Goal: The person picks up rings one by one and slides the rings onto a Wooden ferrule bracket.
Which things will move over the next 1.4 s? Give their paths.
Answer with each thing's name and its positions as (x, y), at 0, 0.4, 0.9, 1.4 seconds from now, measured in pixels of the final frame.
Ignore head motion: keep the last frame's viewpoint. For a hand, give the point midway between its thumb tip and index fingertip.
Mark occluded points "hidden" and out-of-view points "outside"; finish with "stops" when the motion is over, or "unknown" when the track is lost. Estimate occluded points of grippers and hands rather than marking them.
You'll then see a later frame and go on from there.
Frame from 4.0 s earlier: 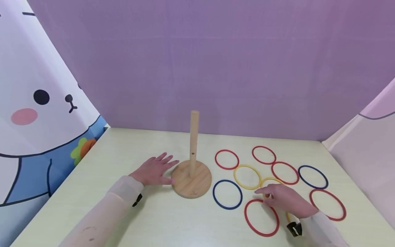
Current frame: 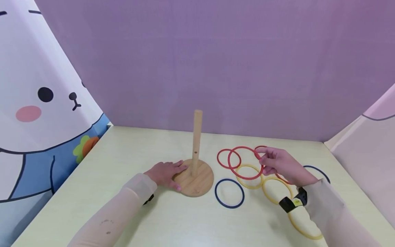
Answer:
red plastic ring: (246, 163) (246, 144) (234, 136) (227, 129)
right hand: (256, 156) (259, 140) (248, 133) (242, 128)

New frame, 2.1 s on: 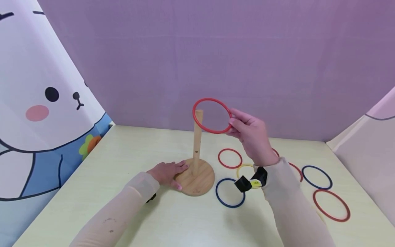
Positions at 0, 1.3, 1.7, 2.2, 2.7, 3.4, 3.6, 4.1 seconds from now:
red plastic ring: (212, 115) (200, 141) (201, 146) (203, 155) (204, 162) (203, 170) (202, 173) (200, 178)
right hand: (229, 114) (214, 137) (214, 143) (215, 152) (215, 159) (213, 167) (212, 169) (209, 172)

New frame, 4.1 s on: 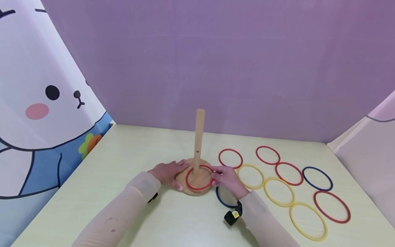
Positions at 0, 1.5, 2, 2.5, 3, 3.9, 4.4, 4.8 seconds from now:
blue plastic ring: (230, 193) (230, 193) (230, 193) (230, 193) (230, 193) (231, 196) (231, 201) (230, 207)
right hand: (210, 172) (208, 172) (212, 172) (220, 175) (223, 181) (225, 184) (225, 189) (229, 195)

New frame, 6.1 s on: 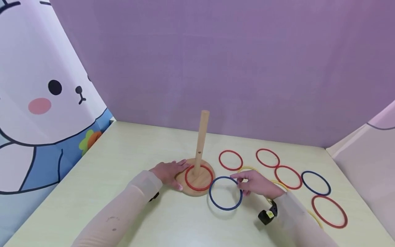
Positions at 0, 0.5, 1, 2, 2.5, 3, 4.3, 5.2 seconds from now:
blue plastic ring: (226, 193) (232, 177) (233, 154) (234, 119) (226, 109) (216, 110) (210, 127) (205, 143)
right hand: (231, 182) (241, 169) (243, 148) (246, 115) (239, 109) (231, 111) (223, 126) (218, 141)

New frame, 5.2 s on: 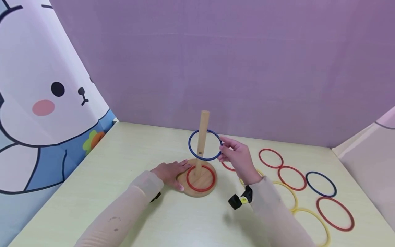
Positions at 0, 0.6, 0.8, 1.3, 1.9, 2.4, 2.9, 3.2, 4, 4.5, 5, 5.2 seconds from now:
blue plastic ring: (206, 145) (205, 150) (205, 153) (203, 160) (202, 168) (201, 174) (202, 176) (201, 176) (202, 176) stops
right hand: (219, 143) (217, 148) (216, 150) (214, 156) (212, 164) (211, 168) (211, 170) (210, 170) (211, 172) (208, 173) (211, 174) (219, 174)

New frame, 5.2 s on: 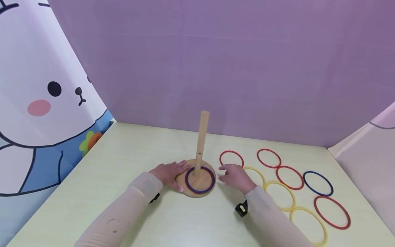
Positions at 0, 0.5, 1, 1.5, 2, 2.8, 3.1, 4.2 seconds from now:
yellow plastic ring: (309, 226) (309, 226) (309, 226) (309, 226) (309, 226) (306, 226) (297, 225) (275, 206)
right hand: (218, 174) (255, 179) (282, 186) (293, 202) (300, 210) (299, 211) (299, 213) (285, 198)

